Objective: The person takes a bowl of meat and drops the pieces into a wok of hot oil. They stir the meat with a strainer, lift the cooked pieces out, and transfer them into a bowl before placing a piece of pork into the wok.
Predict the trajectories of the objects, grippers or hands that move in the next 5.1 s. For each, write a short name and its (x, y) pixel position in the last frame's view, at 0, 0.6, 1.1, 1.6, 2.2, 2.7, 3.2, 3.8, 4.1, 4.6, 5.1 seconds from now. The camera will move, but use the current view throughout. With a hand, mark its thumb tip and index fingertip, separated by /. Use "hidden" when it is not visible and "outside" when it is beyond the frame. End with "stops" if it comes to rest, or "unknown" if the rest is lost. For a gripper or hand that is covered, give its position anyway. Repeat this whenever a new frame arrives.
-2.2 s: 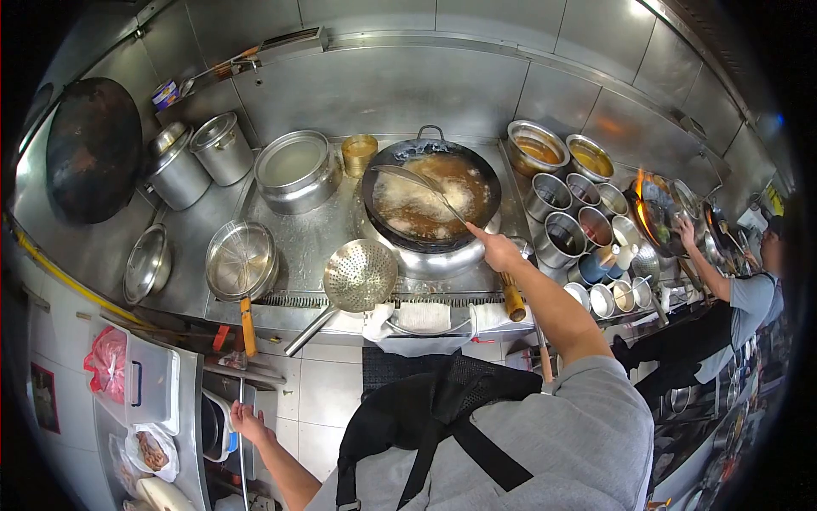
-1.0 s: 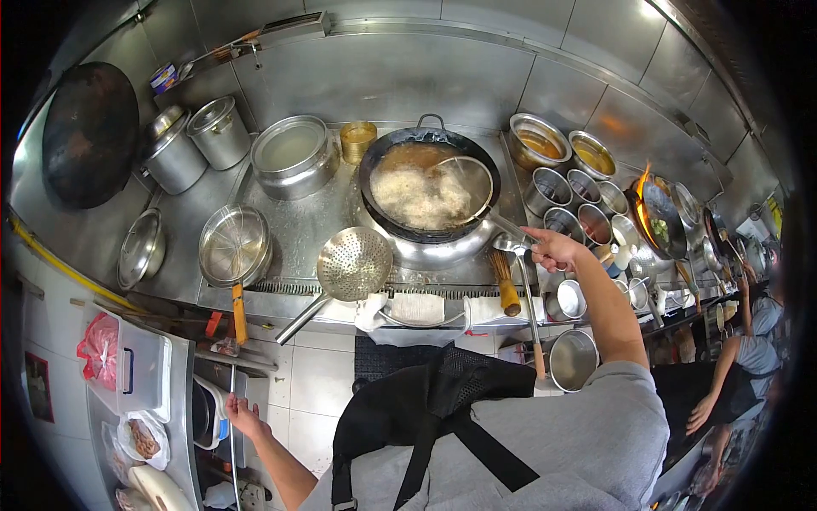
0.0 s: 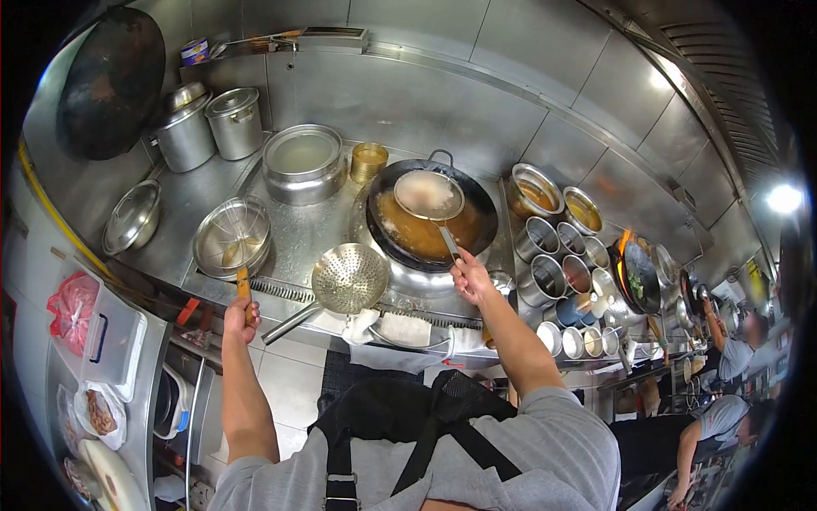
fine mesh strainer with metal handle: (429, 194) (481, 145) (481, 145) (468, 191) (430, 189) (387, 175) (320, 181) (231, 256) stops
wire skimmer with wooden handle: (232, 236) (374, 182) (414, 208) (352, 188) (328, 265) (328, 259) (314, 258) (304, 250) (316, 249) (335, 245) (316, 243)
long steel ladle: (500, 282) (500, 282) (500, 282) (500, 282) (500, 282) (500, 282) (500, 282) (500, 282) (500, 282) (499, 277) (431, 110)
small fried meat pieces: (428, 194) (472, 145) (415, 215) (358, 191) (333, 268) (331, 261) (317, 258) (314, 252) (320, 252) (337, 247) (321, 245)
left hand: (247, 294)/(249, 295) (371, 259)/(366, 249) (410, 270)/(409, 266) (349, 279)/(346, 269) (315, 366)/(312, 352) (315, 345)/(306, 328) (305, 340)/(300, 326) (300, 354)/(307, 348) (305, 344)/(313, 343) (328, 324)/(325, 324) (322, 338)/(318, 338)
right hand: (458, 257)/(456, 245) (517, 263)/(521, 233) (513, 263)/(517, 232) (489, 266)/(490, 242) (461, 257)/(460, 243) (450, 283)/(444, 258) (395, 283)/(385, 254) (267, 315)/(258, 315) (492, 364)/(499, 351) (494, 385)/(501, 376) (455, 321)/(464, 287)

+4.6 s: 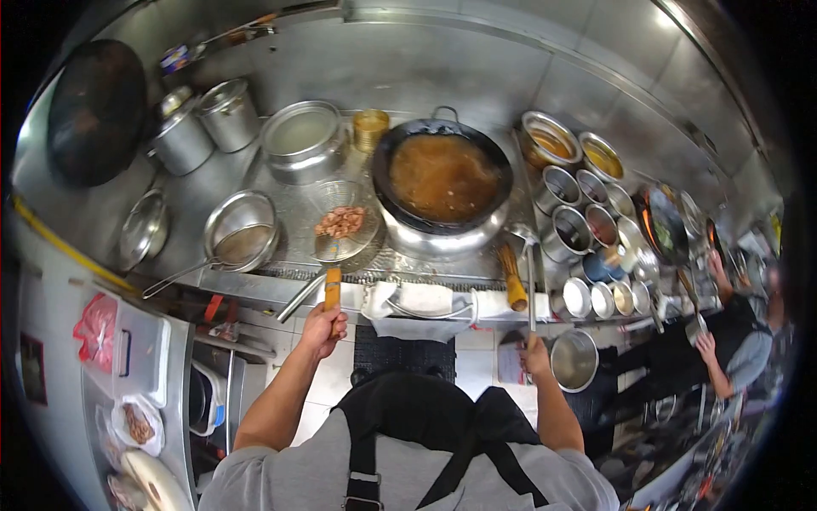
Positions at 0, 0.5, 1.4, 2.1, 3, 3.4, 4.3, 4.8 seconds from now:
long steel ladle: (521, 233) (421, 66) (327, 202) (493, 182) outside outside outside outside
small fried meat pieces: (340, 222) (320, 223) (316, 205) (506, 190) outside outside stops
left hand: (340, 303)/(337, 304) (332, 319)/(329, 320) (345, 307)/(341, 305) (366, 300)/(371, 280) (446, 458)/(458, 455) (470, 496)/(476, 493) outside outside
right hand: (521, 350)/(528, 340) (470, 289)/(477, 250) (399, 284)/(390, 264) (528, 395)/(527, 353) outside outside outside outside

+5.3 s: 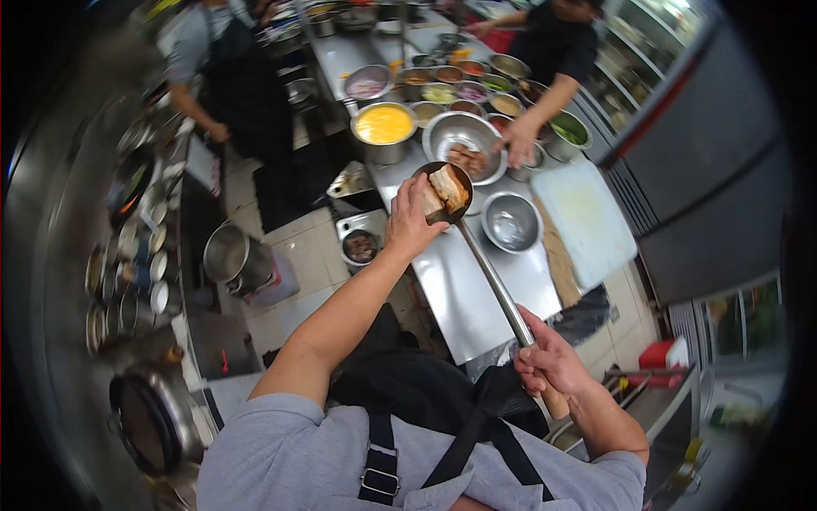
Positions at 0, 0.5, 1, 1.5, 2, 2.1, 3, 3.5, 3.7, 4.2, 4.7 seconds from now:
long steel ladle: (443, 192) (239, 289) (142, 387) (131, 428) (80, 383) (95, 376) (163, 478) (140, 441) (138, 438) (85, 385) (152, 350)
block of pork belly: (449, 187) (206, 312) (120, 438) (121, 462) (115, 436) (115, 436) hidden hidden hidden hidden hidden
block of pork belly: (430, 199) (222, 332) (192, 487) outside outside outside (151, 507) (141, 479) (140, 473) hidden hidden
left hand: (440, 222)/(419, 172) (232, 332)/(210, 327) (198, 484)/(188, 489) outside outside outside outside outside (368, 502)/(368, 504) (359, 502)/(360, 505) (324, 464)/(327, 473)
right hand: (523, 353)/(519, 307) (343, 346)/(328, 319) (178, 416)/(171, 398) (142, 438)/(135, 425) (109, 388)/(97, 377) (110, 373)/(106, 365) (150, 462)/(150, 459) (152, 454)/(142, 443) (156, 447)/(144, 442) (141, 404)/(121, 397) (194, 328)/(174, 330)

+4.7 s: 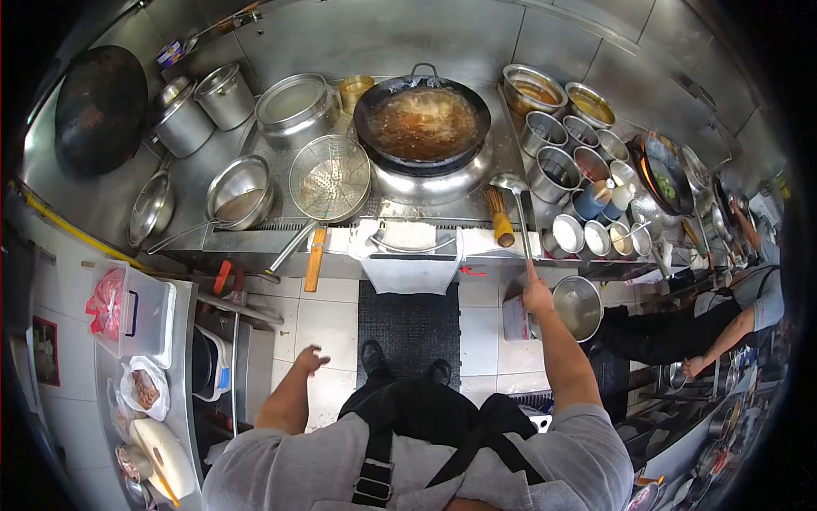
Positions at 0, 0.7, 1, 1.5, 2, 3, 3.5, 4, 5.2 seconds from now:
wire skimmer with wooden handle: (329, 178) (329, 178) (329, 178) (329, 178) (343, 98) (423, 118) stops
white towel: (410, 275) (415, 272) (387, 288) (415, 280) (415, 280) (415, 280) (415, 280) (415, 280) (406, 302)
left hand: (331, 356)/(319, 346) (404, 276)/(400, 277) (342, 313)/(339, 316) (301, 277)/(309, 281) (312, 206)/(306, 181) (390, 251)/(400, 228) (364, 301)/(361, 295) (404, 281)/(404, 286) (373, 320)/(373, 319)
right hand: (528, 291)/(535, 259) (546, 448)/(552, 438) (542, 428)/(545, 417) (534, 389)/(535, 376) (500, 422)/(504, 414) (490, 445)/(495, 436) (523, 450)/(526, 441) (687, 483)/(686, 474) (305, 483)/(310, 483)

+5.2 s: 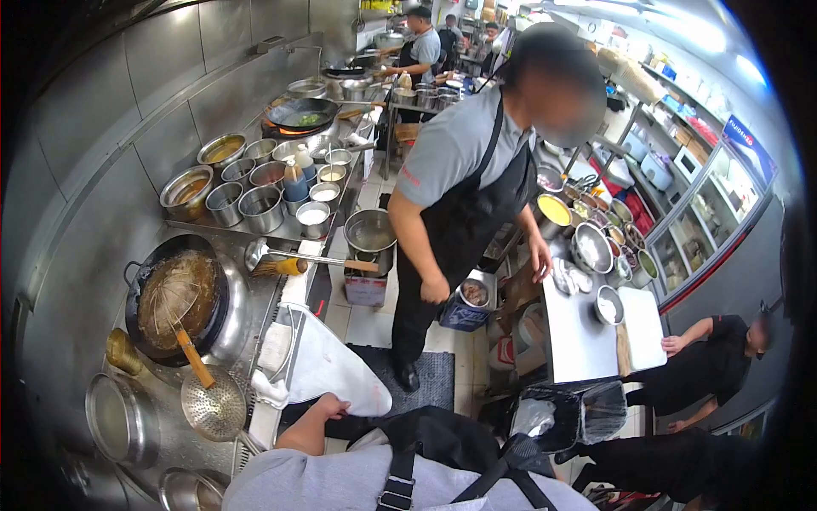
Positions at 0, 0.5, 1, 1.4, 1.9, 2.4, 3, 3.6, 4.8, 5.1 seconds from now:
white towel: (334, 370) (313, 375) (311, 382) (314, 372) (314, 387) (322, 383) (309, 382) (331, 392) (321, 385) (323, 385)
left hand: (350, 400)/(348, 402) (338, 420)/(336, 418) (311, 417)/(312, 411) (320, 406)/(318, 404) (321, 427)/(317, 420) (333, 420)/(329, 425) (333, 431)/(328, 432) (340, 437)/(341, 434) (341, 425)/(342, 427) (347, 427)/(343, 429)
right hand: (528, 464)/(527, 461) (532, 495)/(526, 488) (521, 502)/(520, 497) (509, 504)/(507, 500) (505, 501)/(503, 498) (502, 501)/(499, 498) (495, 507)/(493, 505) outside (490, 508)/(490, 506) (503, 510)/(501, 508)

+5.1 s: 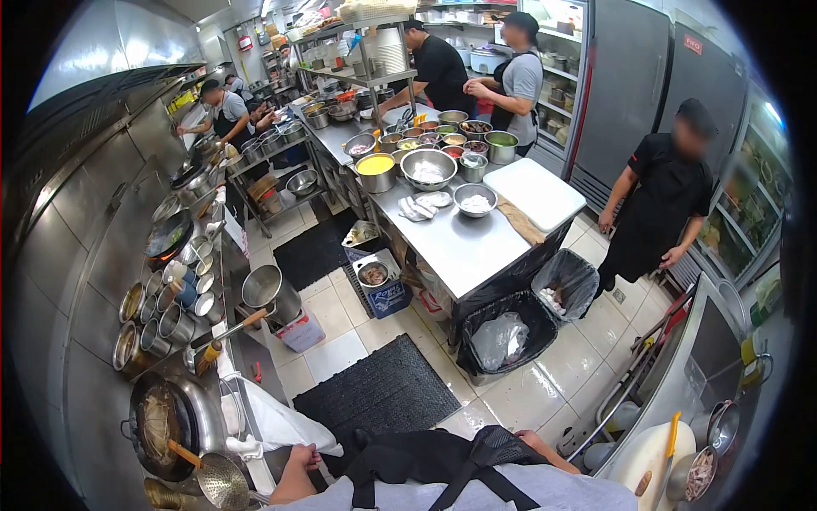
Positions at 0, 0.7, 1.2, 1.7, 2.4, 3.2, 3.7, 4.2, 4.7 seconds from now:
wire skimmer with wooden handle: (157, 422) (157, 422) (157, 422) (157, 422) (157, 422) (157, 422) (152, 413) (155, 353) hidden
left hand: (314, 443)/(314, 446) (313, 443)/(313, 443) (314, 443)/(312, 443) (314, 442)/(315, 444) (308, 444)/(312, 445) (179, 470)/(165, 466) (200, 456)/(181, 448) (205, 330)/(191, 318) (269, 296)/(266, 292)
right hand: (513, 436)/(511, 435) (510, 441)/(509, 440) (511, 441)/(510, 440) (512, 434)/(511, 431) (504, 418)/(503, 414) (388, 343)/(387, 342) (391, 341)/(387, 339) (401, 264)/(395, 263) (403, 247)/(402, 249)

